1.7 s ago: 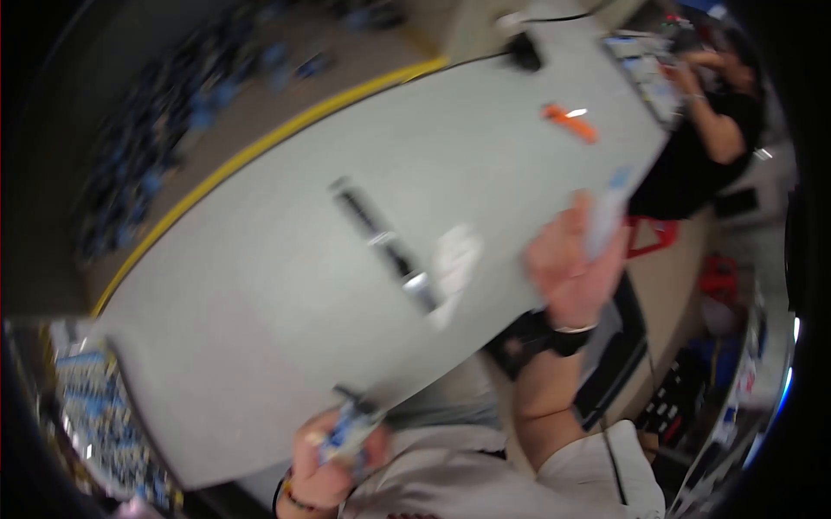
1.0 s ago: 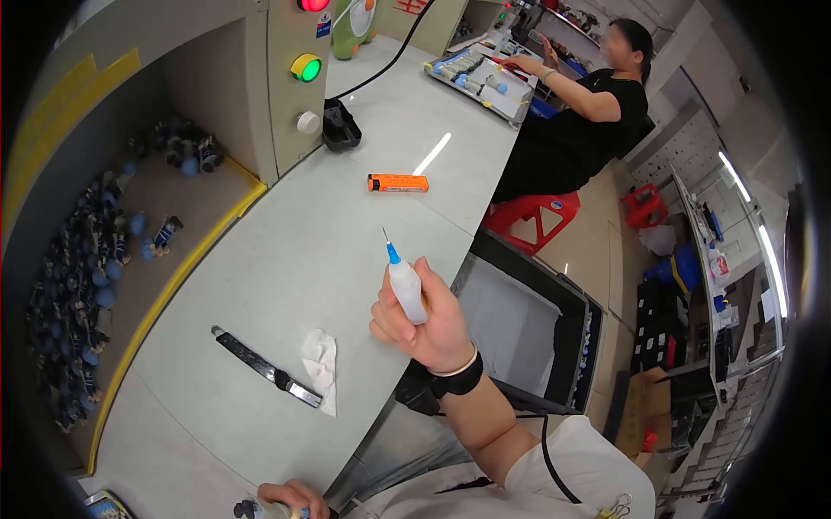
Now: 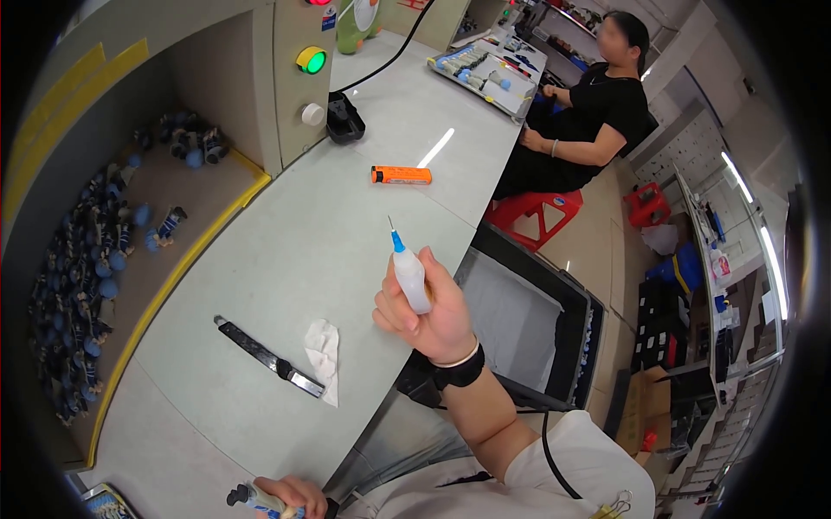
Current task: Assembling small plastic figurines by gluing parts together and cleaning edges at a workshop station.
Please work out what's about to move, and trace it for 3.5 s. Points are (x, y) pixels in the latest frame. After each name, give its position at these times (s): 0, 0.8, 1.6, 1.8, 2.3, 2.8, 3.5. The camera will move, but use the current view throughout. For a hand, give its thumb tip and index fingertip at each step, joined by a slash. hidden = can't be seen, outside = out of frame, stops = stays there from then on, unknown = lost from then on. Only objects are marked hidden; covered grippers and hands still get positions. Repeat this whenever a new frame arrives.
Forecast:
blue plastic figurine: (265, 501) (266, 507) (314, 509) (313, 507) (307, 511) (315, 517) hidden
glue bottle with blue nozzle: (410, 278) (413, 278) (394, 486) (379, 494) (390, 488) (365, 505) (371, 502)
left hand: outside/(291, 503) outside/(287, 511) outside/(320, 499) outside/(321, 502) stops
right hand: (426, 250)/(402, 286) (431, 257)/(394, 279) (438, 494)/(388, 475) (416, 508)/(373, 484) (426, 493)/(381, 479) outside/(350, 497) outside/(354, 497)

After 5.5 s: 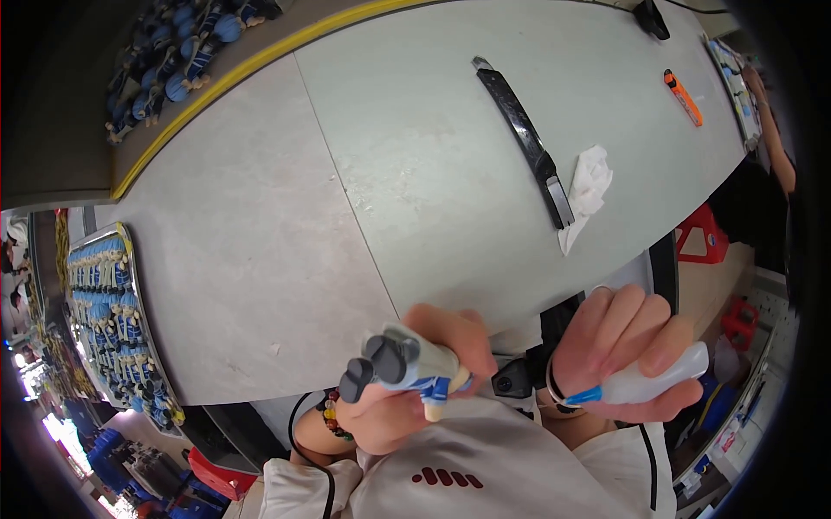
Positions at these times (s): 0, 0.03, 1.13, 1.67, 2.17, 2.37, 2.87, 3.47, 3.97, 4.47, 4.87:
blue plastic figurine: (409, 367) (408, 371) (410, 366) (450, 354) (452, 348) (460, 366) (444, 384) (432, 367) (426, 341) (455, 367) (451, 355)
glue bottle with blue nozzle: (645, 380) (642, 384) (545, 437) (679, 377) (675, 372) (671, 375) (667, 376) (701, 202) (675, 169) stops
black utility knife: (528, 140) (528, 140) (528, 140) (528, 140) (528, 140) (528, 140) (528, 140) (528, 140) (528, 140) (526, 156) (551, 138)
left hand: (438, 400)/(468, 364) (438, 401)/(465, 365) (464, 377)/(454, 335) (464, 401)/(462, 359) (484, 408)/(489, 350) (480, 406)/(485, 366) (492, 443)/(492, 383) (479, 451)/(474, 359) (480, 401)/(464, 355) (495, 453)/(484, 394) (495, 417)/(477, 373)
right hand: (701, 387)/(651, 368) (696, 394)/(644, 373) (504, 504)/(513, 423) (712, 415)/(687, 370) (710, 405)/(679, 361) (706, 402)/(675, 365) (702, 405)/(671, 364) (701, 200)/(727, 179) (552, 232)/(570, 163) (556, 211)/(553, 178) (573, 173)/(571, 137)

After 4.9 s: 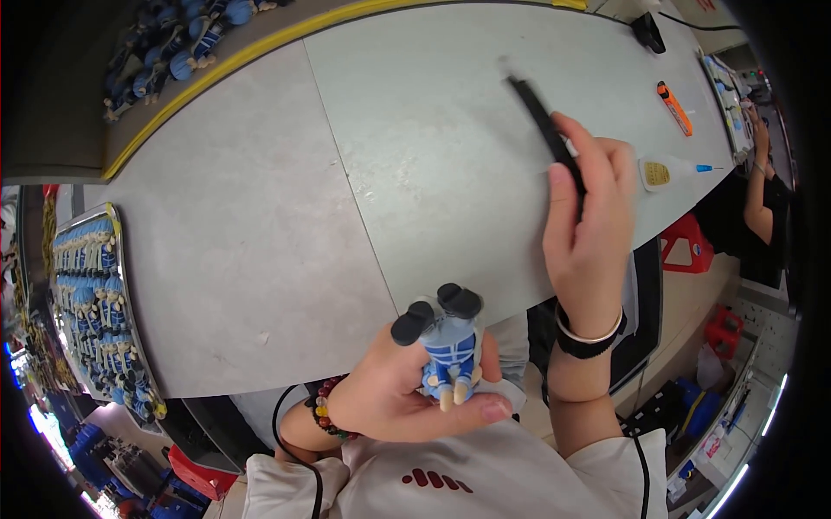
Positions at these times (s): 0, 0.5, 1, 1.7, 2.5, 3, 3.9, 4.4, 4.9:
blue plastic figurine: (449, 345) (449, 326) (446, 298) (442, 316) (436, 366) (440, 365) (428, 365) (424, 367) (423, 372)
black utility knife: (552, 136) (658, 267) (583, 315) (564, 343) (541, 359) stops
left hand: (493, 410)/(477, 363) (497, 408)/(488, 326) (499, 401)/(470, 300) (493, 399)/(474, 295) (510, 401)/(488, 314) (492, 384)/(483, 333) (511, 402)/(491, 339) (507, 406)/(486, 338) (501, 406)/(488, 335)
right hand: (570, 172)/(571, 137) (673, 284)/(633, 242) (580, 325)/(574, 286) (568, 348)/(576, 298) (551, 372)/(559, 318) (547, 375)/(559, 323) (549, 369)/(556, 323) stops

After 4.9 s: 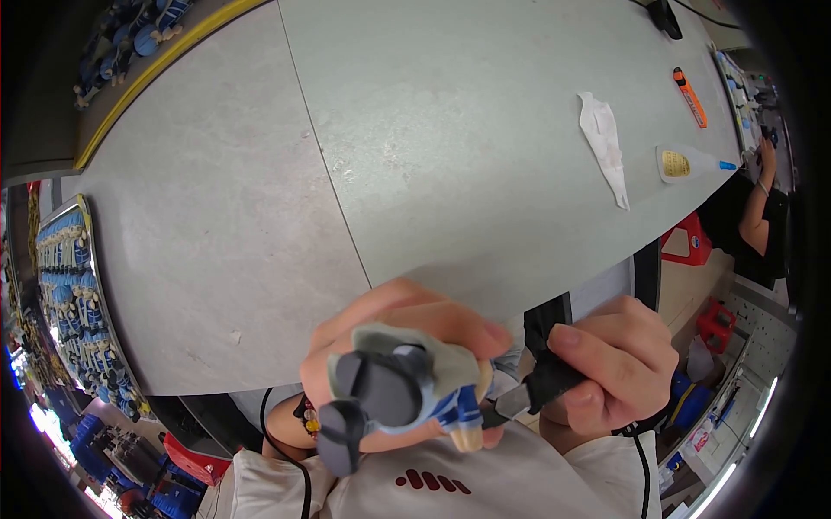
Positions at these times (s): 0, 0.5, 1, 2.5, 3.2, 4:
blue plastic figurine: (409, 389) (407, 396) (404, 397) (418, 396) (441, 364) (484, 366)
black utility knife: (545, 383) (542, 386) (540, 386) (542, 394) (543, 399) (545, 408)
left hand: (497, 428)/(486, 349) (503, 430)/(484, 348) (505, 426)/(484, 345) (495, 446)/(496, 383) (461, 455)/(479, 351) (486, 481)/(496, 373)
right hand: (555, 382)/(565, 332) (554, 387)/(563, 340) (552, 387)/(559, 338) (554, 395)/(564, 350) (557, 396)/(567, 350) (557, 404)/(565, 361)

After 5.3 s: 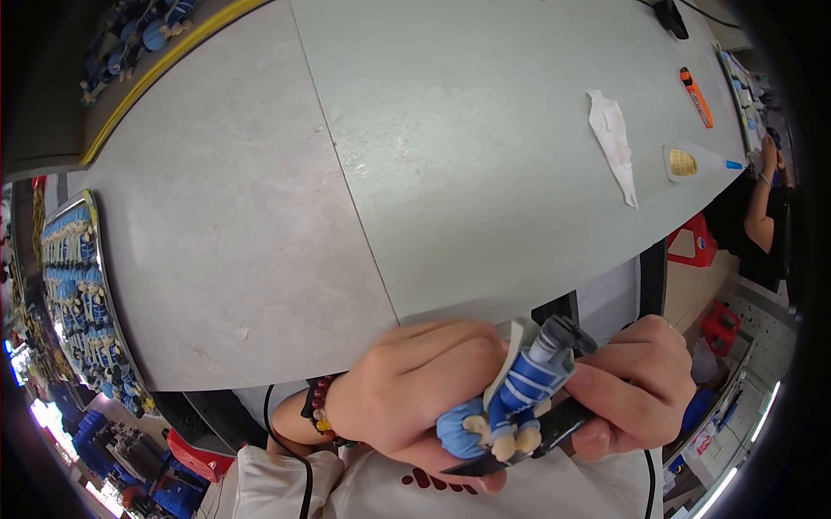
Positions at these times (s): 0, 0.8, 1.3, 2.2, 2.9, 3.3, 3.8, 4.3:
blue plastic figurine: (517, 392) (516, 388) (463, 365) (418, 378) (422, 388) (423, 397) (421, 398) (413, 405)
black utility knife: (556, 426) (555, 421) (597, 408) (512, 406) (509, 410) stops
left hand: (495, 470)/(487, 376) (489, 470)/(485, 377) (516, 417)/(497, 349) (476, 422)/(495, 333) (491, 415)/(484, 355) (512, 404)/(493, 363) (513, 412)/(481, 363) (507, 407)/(488, 364)
right hand: (571, 434)/(581, 377) (572, 427)/(580, 376) (606, 396)/(601, 340) (491, 422)/(533, 390) (490, 432)/(538, 398) (488, 427)/(536, 400) (484, 434)/(534, 408) (479, 435)/(530, 408)

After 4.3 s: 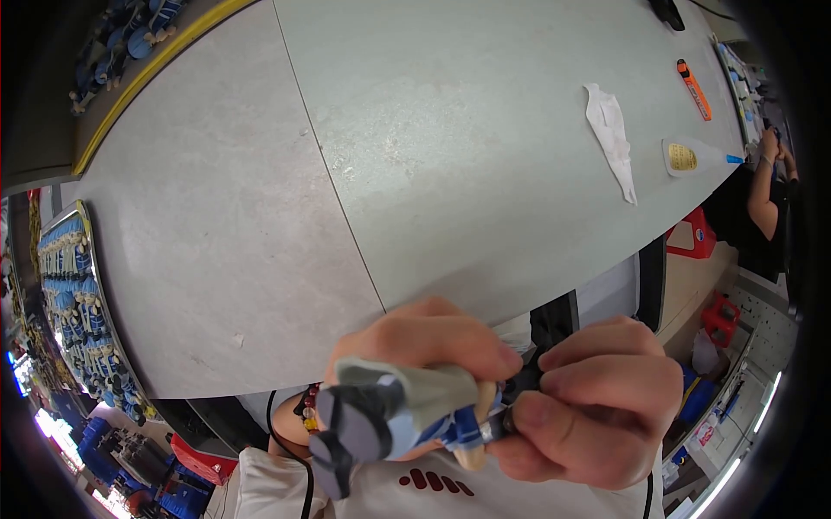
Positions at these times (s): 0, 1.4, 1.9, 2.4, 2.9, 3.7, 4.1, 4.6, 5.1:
left hand: (503, 415)/(483, 373) (496, 432)/(485, 383) (498, 439)/(488, 393) (501, 434)/(484, 393) (497, 439)/(491, 390) (490, 425)/(491, 366) (488, 422)/(484, 373) (498, 424)/(492, 379) (484, 421)/(485, 376)

